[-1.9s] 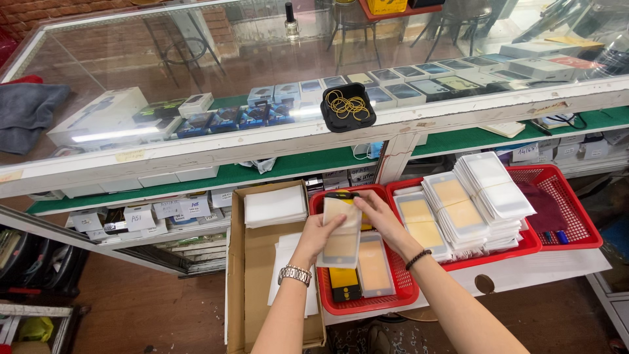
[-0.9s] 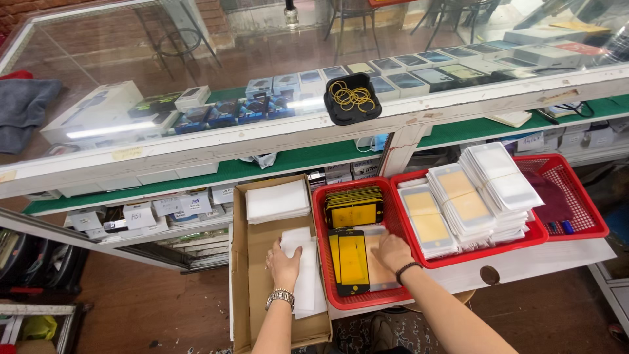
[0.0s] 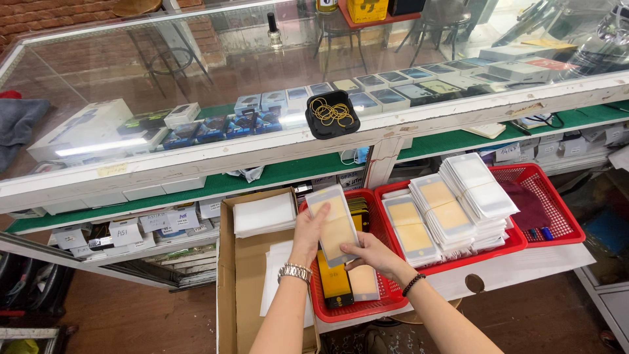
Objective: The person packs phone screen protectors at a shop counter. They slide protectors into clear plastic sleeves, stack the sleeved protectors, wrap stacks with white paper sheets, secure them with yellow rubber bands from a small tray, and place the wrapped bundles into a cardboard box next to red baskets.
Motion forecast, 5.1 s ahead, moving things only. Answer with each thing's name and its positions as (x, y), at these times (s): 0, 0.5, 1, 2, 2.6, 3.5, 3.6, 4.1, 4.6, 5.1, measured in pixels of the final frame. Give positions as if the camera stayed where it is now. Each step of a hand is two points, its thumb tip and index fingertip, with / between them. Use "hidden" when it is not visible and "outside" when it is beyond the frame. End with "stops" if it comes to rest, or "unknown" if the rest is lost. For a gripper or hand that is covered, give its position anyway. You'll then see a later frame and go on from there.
yellow and black screen protector: (333, 225) (340, 213) (328, 267) (337, 279) (337, 279) hidden hidden hidden hidden hidden
translucent white sleeve: (333, 225) (326, 261) (281, 275) (284, 277) (284, 277) hidden hidden hidden hidden hidden
yellow and black screen protector: (363, 279) (363, 279) (363, 279) (359, 242) (338, 230) (336, 272) stops
translucent white sleeve: (363, 279) (363, 279) (363, 279) (359, 241) (341, 244) (287, 275) stops
yellow and black screen protector: hidden hidden hidden (362, 269) (362, 269) (362, 269) (362, 269) (362, 269) (363, 263) (375, 247)
translucent white sleeve: hidden hidden hidden (362, 269) (362, 269) (362, 269) (362, 269) (362, 269) (364, 263) (378, 246)
left hand: (328, 206)/(333, 207) (332, 239)/(334, 243) (283, 256)/(276, 254) (327, 222)/(301, 209) (343, 221)/(346, 219) (287, 255)/(265, 238) (289, 247)/(265, 231) (312, 228)/(298, 214) (320, 229)/(312, 219) (337, 229)/(326, 218)
right hand: (342, 246)/(337, 242) (355, 185)/(350, 183) (332, 236)/(340, 228) (363, 238)/(368, 233) (351, 227)/(349, 221) (346, 240)/(354, 229) (352, 252)/(366, 230) (360, 264)/(369, 240) (366, 251)/(372, 241) (378, 237)/(382, 231)

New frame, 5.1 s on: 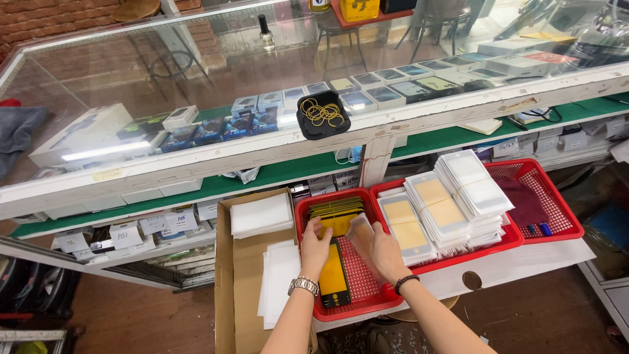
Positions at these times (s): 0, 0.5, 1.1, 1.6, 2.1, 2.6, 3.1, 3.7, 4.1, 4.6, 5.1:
yellow and black screen protector: (366, 246) (339, 233) (339, 214) (325, 275) (325, 275) (325, 275) (325, 275) (325, 275) (325, 275) hidden hidden
translucent white sleeve: (366, 246) (339, 234) (280, 279) (272, 278) (270, 275) (270, 275) (270, 275) (270, 275) (270, 275) hidden hidden
yellow and black screen protector: hidden (355, 267) (355, 267) (355, 267) (355, 267) (355, 267) (355, 251) (331, 217) (340, 201) (325, 272) (325, 268)
translucent white sleeve: hidden (355, 267) (355, 267) (355, 267) (355, 267) (355, 267) (355, 251) (334, 227) (319, 263) (277, 279) (281, 278)
loose stack of white sleeves: (281, 284) (281, 284) (281, 284) (281, 284) (281, 284) (281, 284) (281, 284) (281, 284) (281, 284) (281, 284) (268, 289)
left hand: (330, 229)/(319, 218) (333, 208)/(339, 208) (293, 248)/(295, 249) (278, 258)/(267, 248) (285, 239)/(267, 228) (304, 236)/(290, 223) (309, 227)/(295, 215) (333, 215)/(338, 217) (324, 244)/(324, 248) (274, 264)/(259, 258) (287, 271)/(271, 276)
right hand: (370, 236)/(375, 230) (347, 245)/(340, 238) (359, 186)/(357, 184) (343, 253)/(355, 242) (345, 271)/(365, 241) (349, 261)/(369, 250) (351, 243)/(365, 244) (344, 234)/(339, 226) (366, 179)/(365, 181) (332, 244)/(337, 238) (329, 244)/(331, 241)

